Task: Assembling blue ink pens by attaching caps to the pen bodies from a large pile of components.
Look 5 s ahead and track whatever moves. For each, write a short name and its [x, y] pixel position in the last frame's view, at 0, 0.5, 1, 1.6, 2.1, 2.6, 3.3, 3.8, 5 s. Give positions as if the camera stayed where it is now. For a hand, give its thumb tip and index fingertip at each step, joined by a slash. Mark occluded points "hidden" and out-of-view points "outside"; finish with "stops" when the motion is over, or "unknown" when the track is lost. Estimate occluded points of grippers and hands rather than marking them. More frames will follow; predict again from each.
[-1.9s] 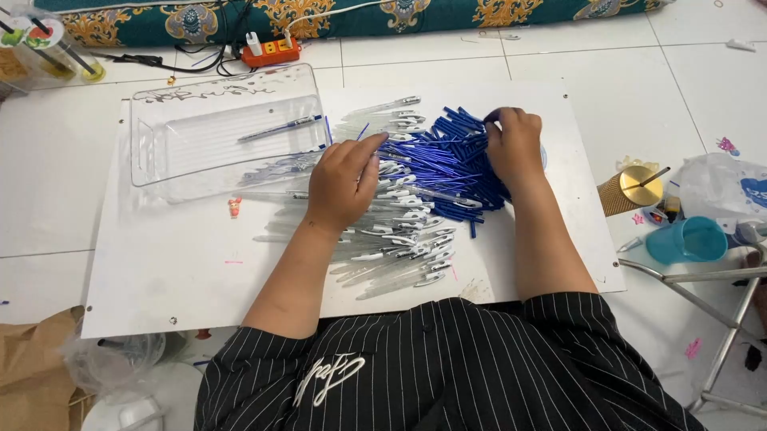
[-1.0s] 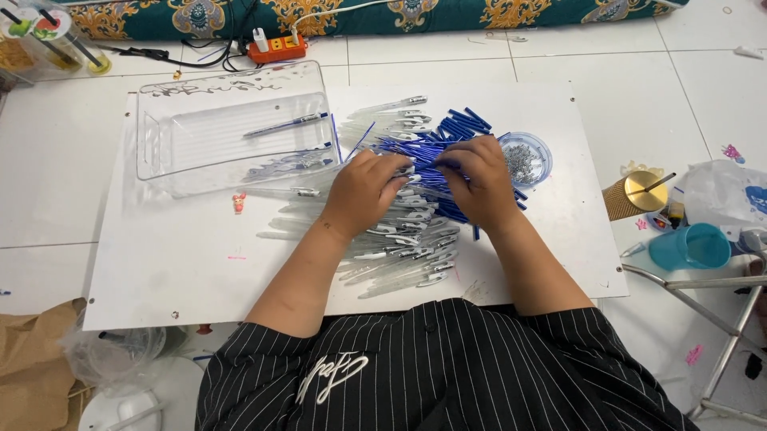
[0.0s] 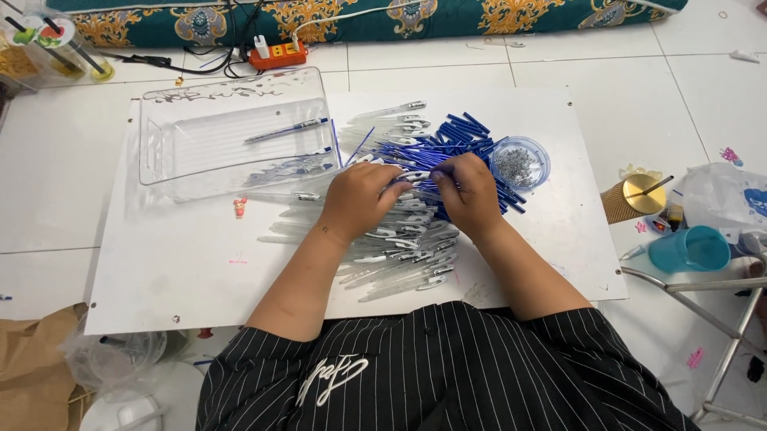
clear pen barrel with white clip: [398, 180] [402, 185] [399, 176] [399, 175] [402, 179] [294, 127] hidden hidden hidden
clear pen barrel with white clip: hidden hidden hidden hidden hidden hidden hidden [391, 186] [398, 166]
left hand: [406, 185]/[404, 174] [406, 191]/[405, 180] [401, 182]/[397, 172] [403, 182]/[398, 172] [410, 186]/[405, 175] [288, 136]/[292, 127] [399, 189]/[392, 172] [391, 190]/[389, 184] [395, 170]/[399, 157]
right hand: [438, 170]/[434, 173] [441, 166]/[444, 196] [434, 169]/[428, 170] [439, 165]/[431, 166] [444, 166]/[437, 191] [467, 140]/[467, 147] [497, 131]/[496, 134] [507, 139]/[514, 140] [514, 148]/[518, 143]

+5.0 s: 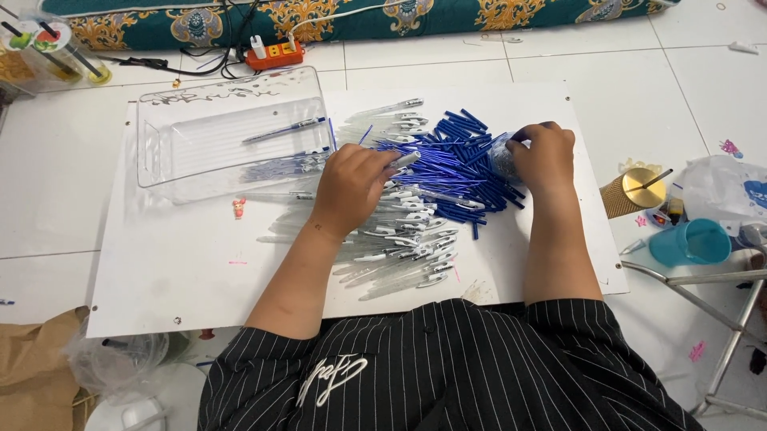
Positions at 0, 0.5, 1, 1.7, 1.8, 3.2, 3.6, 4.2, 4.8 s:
clear pen barrel with white clip: [395, 164] [395, 161] [395, 162] [394, 160] [393, 161] [404, 173] [403, 171] [405, 174] [407, 176]
left hand: [392, 168]/[396, 156] [390, 165]/[395, 152] [391, 168]/[395, 154] [388, 166]/[393, 152] [388, 166]/[394, 152] [402, 178]/[411, 164] [397, 176]/[406, 163] [400, 180]/[409, 167] [404, 181]/[410, 168]
right hand: [512, 144]/[516, 139] [509, 131]/[523, 135] [502, 143]/[520, 147] [502, 160]/[508, 155] [505, 151]/[511, 147] [434, 170]/[433, 162] [444, 165]/[443, 159] [434, 169]/[433, 164] [437, 169]/[430, 167]

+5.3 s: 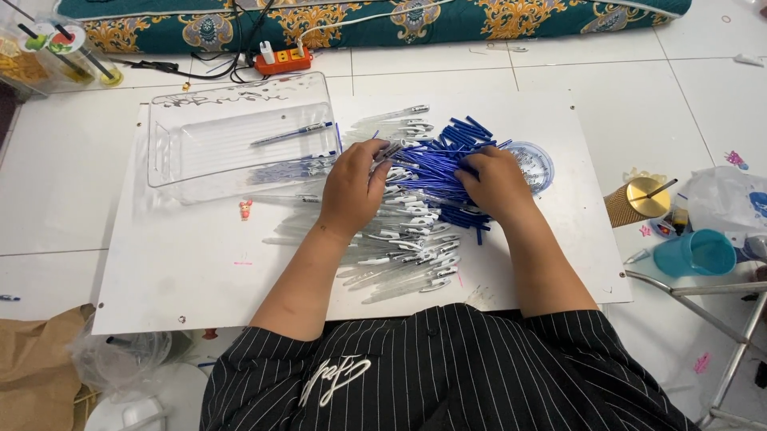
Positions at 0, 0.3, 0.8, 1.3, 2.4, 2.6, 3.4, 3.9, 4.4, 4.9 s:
clear pen barrel with white clip: [381, 157] [385, 158] [385, 159] [385, 160] [387, 160] [390, 159] [396, 166] [399, 168] [404, 170] [409, 176]
thin blue ink refill: hidden hidden [443, 153] [460, 142] [453, 146] [453, 150] [454, 157] [456, 159] [437, 162] [431, 171]
left hand: [387, 160]/[386, 144] [390, 162]/[391, 146] [389, 163]/[391, 147] [389, 164]/[391, 146] [389, 166]/[394, 149] [389, 166]/[394, 148] [391, 172]/[399, 156] [391, 175]/[399, 159] [401, 177]/[408, 160] [400, 183]/[410, 171]
right hand: [463, 173]/[463, 161] [467, 169]/[464, 160] [468, 161]/[467, 154] [500, 136]/[495, 133] [488, 142]/[486, 133] [491, 164]/[487, 152] [491, 171]/[481, 161] [491, 176]/[482, 163] [455, 168]/[447, 159] [445, 174]/[435, 169]

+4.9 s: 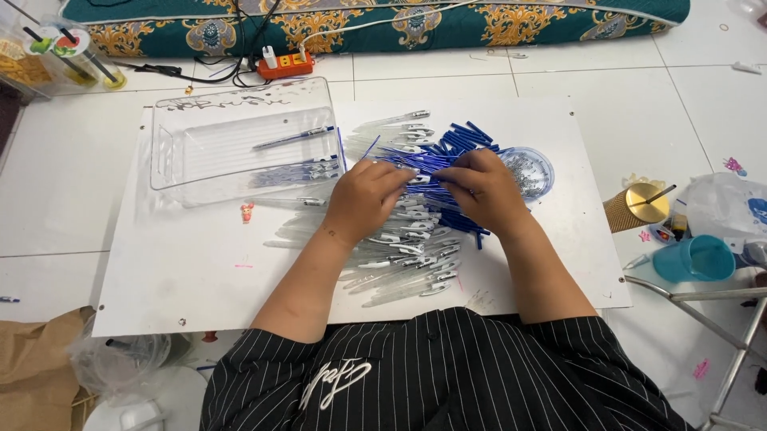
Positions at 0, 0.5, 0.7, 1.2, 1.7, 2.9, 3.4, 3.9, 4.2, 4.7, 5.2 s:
clear pen barrel with white clip: [410, 181] [409, 182] [410, 183] [414, 182] [415, 180] [409, 179] [407, 180] [303, 135] [279, 151] stops
left hand: [401, 188]/[411, 175] [403, 187]/[411, 174] [407, 190]/[414, 178] [407, 188]/[412, 176] [407, 190]/[412, 176] [407, 188]/[412, 176] [402, 186]/[409, 176] [293, 147]/[301, 134] [368, 164]/[373, 160] [401, 203]/[398, 197] [404, 203]/[403, 201]
right hand: [445, 179]/[436, 173] [442, 178]/[429, 166] [449, 174]/[434, 161] [442, 176]/[432, 171] [442, 177]/[436, 167] [442, 178]/[441, 174] [437, 179]/[432, 176] [488, 150]/[485, 145] [504, 139]/[504, 136] [517, 171]/[521, 164] [520, 169]/[528, 162]

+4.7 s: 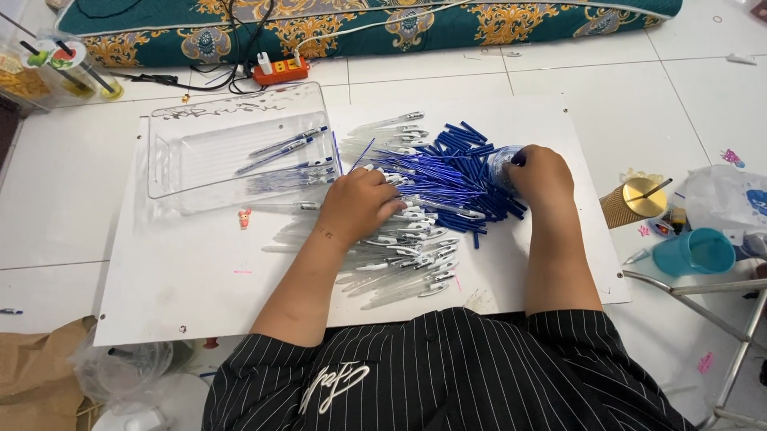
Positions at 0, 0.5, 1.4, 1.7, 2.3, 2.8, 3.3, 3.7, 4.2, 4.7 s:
clear pen barrel with white clip: hidden [400, 203] [395, 177] [406, 191] [411, 188] [407, 189] [405, 187] [404, 187] [387, 178] [388, 181]
left hand: [397, 204]/[394, 198] [401, 204]/[399, 202] [396, 181]/[404, 169] [414, 194]/[421, 175] [413, 193]/[420, 179] [410, 191]/[415, 181] [406, 187]/[412, 179] [407, 188]/[413, 181] [395, 178]/[396, 165] [392, 181]/[401, 162]
right hand: [512, 169]/[517, 162] [516, 167]/[523, 159] [499, 141]/[490, 131] [445, 177]/[446, 170] [432, 182]/[430, 180] [424, 187]/[419, 179] [423, 189]/[418, 175] [422, 193]/[416, 182] [463, 173]/[467, 159] [467, 182]/[465, 171]

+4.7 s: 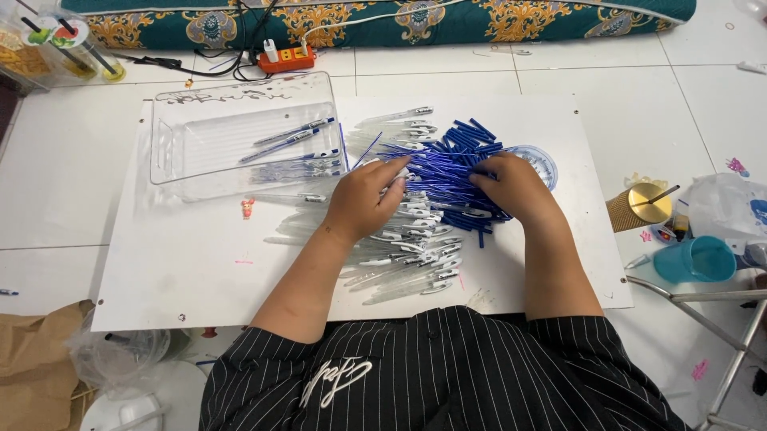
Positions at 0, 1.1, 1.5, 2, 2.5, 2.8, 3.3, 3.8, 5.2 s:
clear pen barrel with white clip: [397, 176] [397, 165] [419, 167] [366, 156] [391, 152] [394, 147] [416, 169] [408, 157] [419, 163]
thin blue ink refill: hidden hidden hidden hidden hidden [470, 133] [472, 141] [454, 152] hidden
left hand: [401, 176]/[411, 157] [390, 167]/[409, 146] [415, 177]/[419, 129] [359, 171]/[367, 141] [386, 160]/[397, 136] [387, 156]/[399, 133] [407, 176]/[427, 156] [399, 167]/[413, 146] [409, 170]/[428, 152]
right hand: [476, 180]/[474, 169] [482, 155]/[478, 146] [479, 156]/[480, 139] [476, 188]/[474, 176] [442, 145]/[438, 145] [506, 120]/[496, 117] [514, 124]/[502, 122] [477, 157]/[472, 139] [490, 134]/[489, 131]

